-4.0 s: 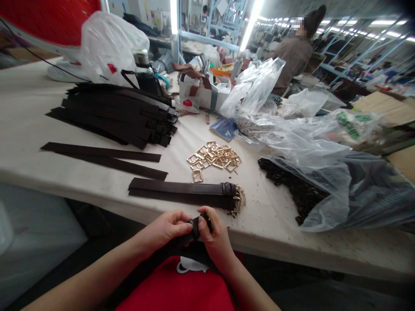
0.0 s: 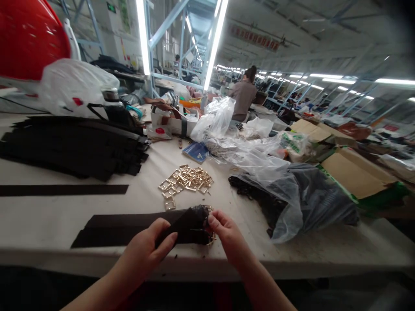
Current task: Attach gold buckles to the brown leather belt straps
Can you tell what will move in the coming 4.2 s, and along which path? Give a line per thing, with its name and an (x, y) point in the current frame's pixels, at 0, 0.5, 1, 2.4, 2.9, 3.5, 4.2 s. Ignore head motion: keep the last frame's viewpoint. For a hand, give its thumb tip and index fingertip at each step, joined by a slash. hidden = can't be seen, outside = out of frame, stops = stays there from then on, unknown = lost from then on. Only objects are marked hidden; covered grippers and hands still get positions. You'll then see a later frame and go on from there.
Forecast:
brown leather belt strap: (152, 251) (138, 277) (135, 285) (100, 281) (112, 294) (117, 298) outside
gold buckle: (170, 204) (170, 204) (170, 204) (157, 215) (170, 232) (157, 246) (155, 256)
small dark belt loop: (209, 214) (189, 225) (172, 238) hidden hidden hidden hidden
left hand: (174, 235)/(170, 238) (170, 249)/(169, 258) (168, 243)/(166, 254) (135, 238)/(138, 245) (154, 253)/(151, 262) (164, 248)/(159, 256) (162, 254)/(157, 265)
right hand: (210, 214)/(209, 222) (192, 228)/(190, 230) (176, 232)/(174, 227) (152, 203)/(148, 199) (161, 225)/(171, 220) (160, 245)/(161, 242) (167, 251)/(164, 255)

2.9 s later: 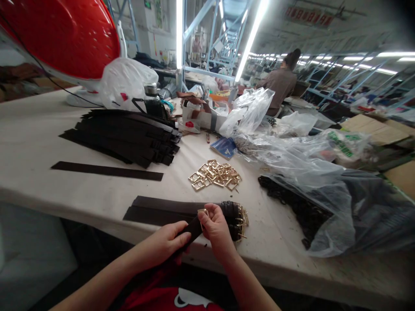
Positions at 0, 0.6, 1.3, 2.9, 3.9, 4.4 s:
brown leather belt strap: (162, 262) (167, 265) (162, 282) hidden (183, 245) (158, 291)
gold buckle: (203, 219) (194, 230) (191, 238) hidden (194, 234) (212, 244)
left hand: (194, 235)/(190, 243) (204, 233)/(198, 239) (200, 238)/(195, 247) unknown
right hand: (199, 212)/(205, 209) (199, 230)/(198, 228) (204, 236)/(201, 239) unknown

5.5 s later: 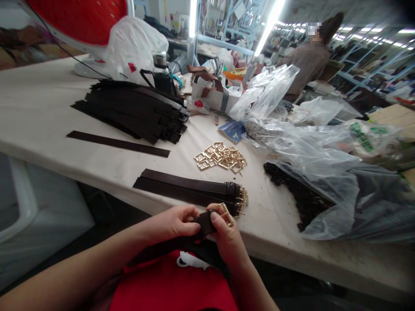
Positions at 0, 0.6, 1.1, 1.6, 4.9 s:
brown leather belt strap: (162, 248) (162, 251) (162, 261) (174, 249) hidden
gold buckle: (224, 215) (222, 225) (218, 237) (221, 229) hidden
left hand: (207, 229)/(203, 225) (204, 237)/(203, 232) (203, 242)/(207, 231) (208, 236)/(204, 247) unknown
right hand: (212, 214)/(209, 211) (209, 227)/(207, 218) (209, 237)/(203, 235) (209, 224)/(203, 221) unknown

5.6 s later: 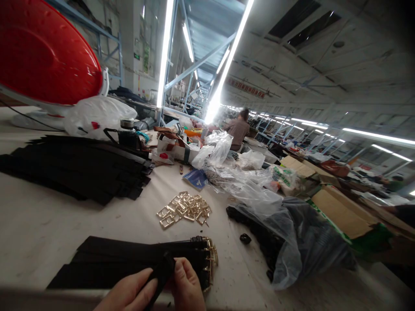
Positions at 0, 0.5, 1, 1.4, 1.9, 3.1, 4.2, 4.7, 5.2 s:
brown leather belt strap: (152, 289) (120, 309) (116, 283) (84, 309) outside outside (177, 310) (177, 306) (177, 302)
gold buckle: hidden hidden (192, 213) (177, 237) (165, 283) (151, 310) (162, 298) (164, 300) (167, 301)
small dark belt loop: hidden hidden hidden hidden hidden hidden hidden (246, 216) (245, 225)
right hand: (177, 266)/(167, 271) (153, 280)/(147, 277) (191, 214)/(190, 216) (182, 231)/(181, 238) (169, 276)/(169, 265) (165, 298)/(162, 295) (180, 310)/outside (246, 219)/(243, 217) (244, 218)/(240, 225)

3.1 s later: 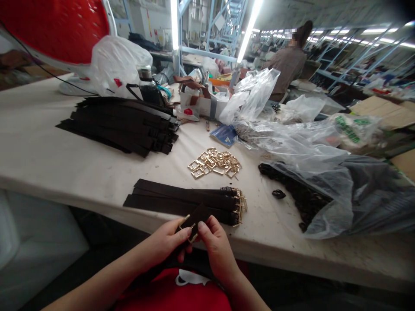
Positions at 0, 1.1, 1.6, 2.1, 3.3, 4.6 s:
brown leather belt strap: (161, 262) (195, 235) (194, 231) (194, 228) (170, 244) (156, 269)
gold buckle: (189, 228) (197, 222) (199, 224) (201, 225) (197, 213) (217, 225)
small dark belt loop: hidden hidden (281, 170) (280, 177) (213, 210) (198, 237)
left hand: (197, 230)/(194, 235) (205, 231)/(199, 231) unknown
right hand: (199, 223)/(196, 221) (213, 233)/(206, 233) (280, 173)/(277, 172) (281, 171)/(274, 178) (215, 202)/(202, 208) (201, 231)/(200, 225)

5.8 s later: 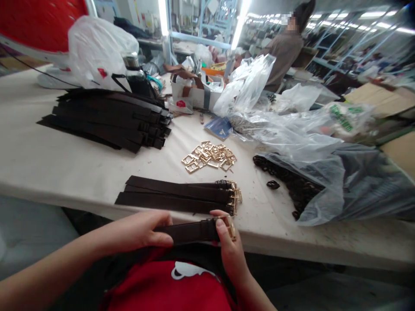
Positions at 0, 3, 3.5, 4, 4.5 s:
left hand: (174, 237)/(170, 234) (231, 252)/(229, 239) (120, 164)/(121, 157) (106, 112)/(103, 106) (104, 127)/(99, 130)

